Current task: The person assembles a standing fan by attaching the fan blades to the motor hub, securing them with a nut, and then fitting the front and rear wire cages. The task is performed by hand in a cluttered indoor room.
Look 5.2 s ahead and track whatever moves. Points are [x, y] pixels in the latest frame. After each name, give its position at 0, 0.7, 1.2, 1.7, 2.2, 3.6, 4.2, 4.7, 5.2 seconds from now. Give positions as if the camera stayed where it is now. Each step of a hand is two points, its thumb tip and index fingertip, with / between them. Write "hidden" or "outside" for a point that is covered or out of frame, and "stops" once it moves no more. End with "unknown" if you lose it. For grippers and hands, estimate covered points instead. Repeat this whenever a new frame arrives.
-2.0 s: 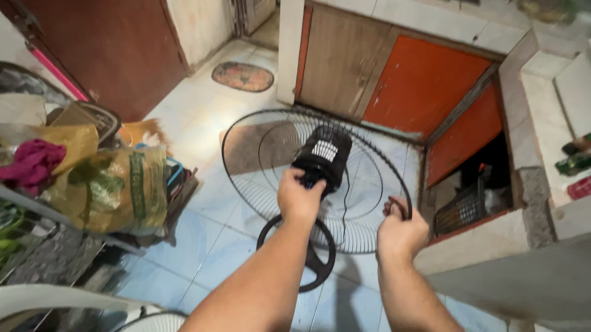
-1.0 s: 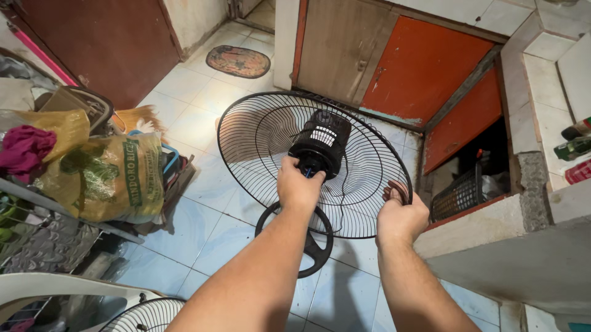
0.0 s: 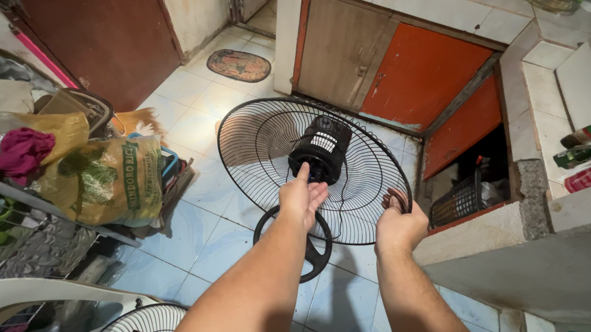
left hand: [304, 164]/[312, 177] [308, 160]/[310, 171] [297, 160]/[303, 178] [320, 176]/[300, 163] [311, 163]/[314, 173] [308, 162]/[315, 177] [305, 165]/[311, 176] [304, 164]/[313, 176] [322, 172]/[301, 166]

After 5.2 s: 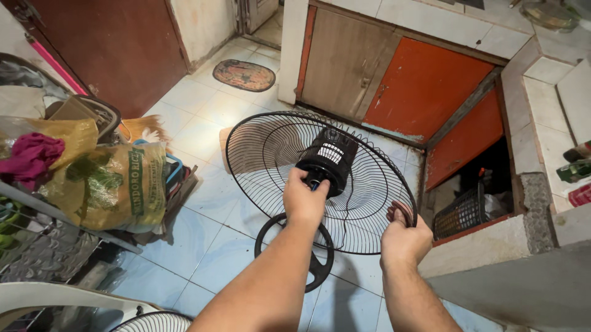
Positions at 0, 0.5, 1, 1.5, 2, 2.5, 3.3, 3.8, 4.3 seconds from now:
left hand: [327, 183]/[306, 177] [305, 174]/[315, 186] [307, 172]/[316, 185] [324, 175]/[309, 178] [330, 181]/[309, 177] [308, 171]/[314, 183] [320, 174]/[318, 187] [321, 175]/[311, 181] [326, 179]/[309, 180]

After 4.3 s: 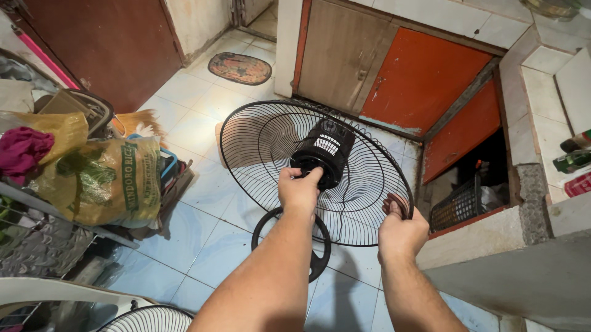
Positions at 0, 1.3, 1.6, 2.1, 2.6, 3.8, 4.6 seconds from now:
black plastic cage lock nut: [310, 172] [326, 193] stops
left hand: [321, 171]/[304, 172] [300, 184]/[280, 175] [290, 199]/[267, 186] [228, 250]/[216, 238] outside outside outside
right hand: [393, 204]/[391, 198] [374, 224]/[401, 232] [364, 242]/[372, 257] [304, 262]/[307, 266] outside outside [286, 287]/[280, 289]

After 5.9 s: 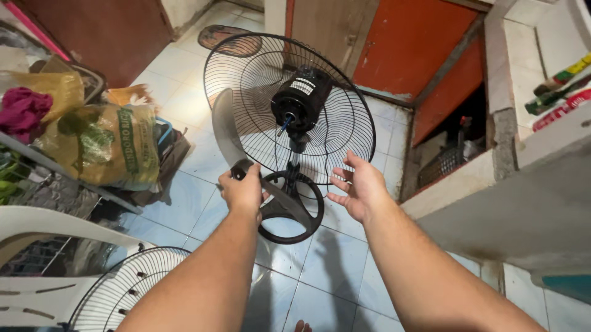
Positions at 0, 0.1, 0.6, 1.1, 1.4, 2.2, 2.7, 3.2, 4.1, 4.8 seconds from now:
grey fan blade: [245, 172] [249, 168] [259, 159] [279, 147] [274, 147] [270, 147] [272, 153] [266, 155] [264, 156] [261, 173]
left hand: [258, 164]/[236, 169] [262, 159]/[243, 166] [261, 151]/[252, 156] [280, 141]/[275, 145] [277, 143]/[270, 148] [272, 144]/[262, 147] [275, 146]/[267, 153] [267, 149]/[259, 155] [265, 151]/[258, 155] [251, 168]/[265, 172]
right hand: [351, 154]/[344, 162] [355, 152]/[347, 158] [350, 136]/[346, 141] [335, 124]/[332, 128] [311, 128]/[309, 128] [296, 132]/[290, 132] [297, 139]/[293, 137] [297, 136]/[292, 133] [295, 133]/[289, 134] [289, 139]/[287, 144]

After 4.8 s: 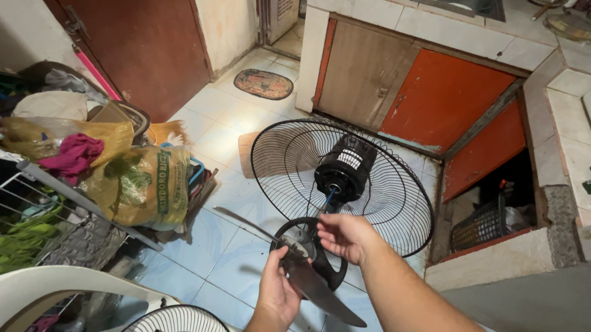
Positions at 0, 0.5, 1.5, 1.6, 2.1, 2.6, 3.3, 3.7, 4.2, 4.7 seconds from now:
grey fan blade: [292, 255] [302, 242] [314, 224] [316, 222] [316, 218] [315, 213] [321, 205] [321, 212] [324, 205] [319, 205]
left hand: [282, 249]/[296, 252] [288, 236]/[307, 241] [299, 206]/[320, 223] [297, 204]/[323, 220] [295, 204]/[326, 218] [301, 195]/[313, 218] [306, 188]/[324, 203] [297, 198]/[304, 215] [342, 216]/[310, 190] [333, 213]/[313, 208]
right hand: [324, 215]/[321, 220] [326, 205]/[322, 208] [322, 204]/[323, 207] [322, 204]/[323, 206] [323, 200]/[326, 207] [324, 191]/[325, 195] [336, 200]/[334, 203] [336, 202]/[334, 203] [340, 203]/[334, 202] [352, 197]/[345, 196]

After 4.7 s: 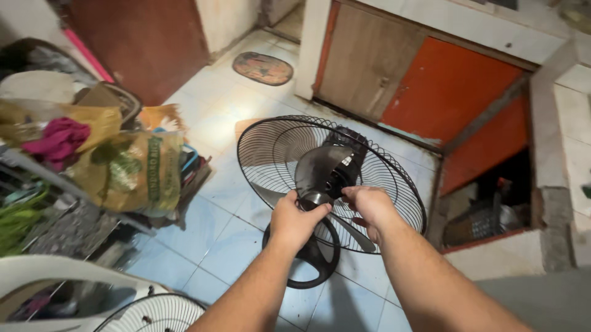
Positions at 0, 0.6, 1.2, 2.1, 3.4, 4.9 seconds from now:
black standing fan with rear wire cage: [336, 172] [325, 172] [359, 197] [336, 188] [350, 192] [331, 201]
grey fan blade: [314, 199] [296, 198] [302, 208] [297, 209] [302, 211] [284, 225]
left hand: [328, 208]/[308, 202] [309, 206]/[300, 197] [311, 216]/[291, 197] [300, 212]/[292, 203] [302, 211]/[296, 208] [290, 202]/[272, 204]
right hand: [348, 191]/[342, 190] [329, 202]/[325, 199] [381, 150]/[371, 159] [334, 149]/[326, 176] [338, 152]/[336, 158] [316, 152]/[320, 171]

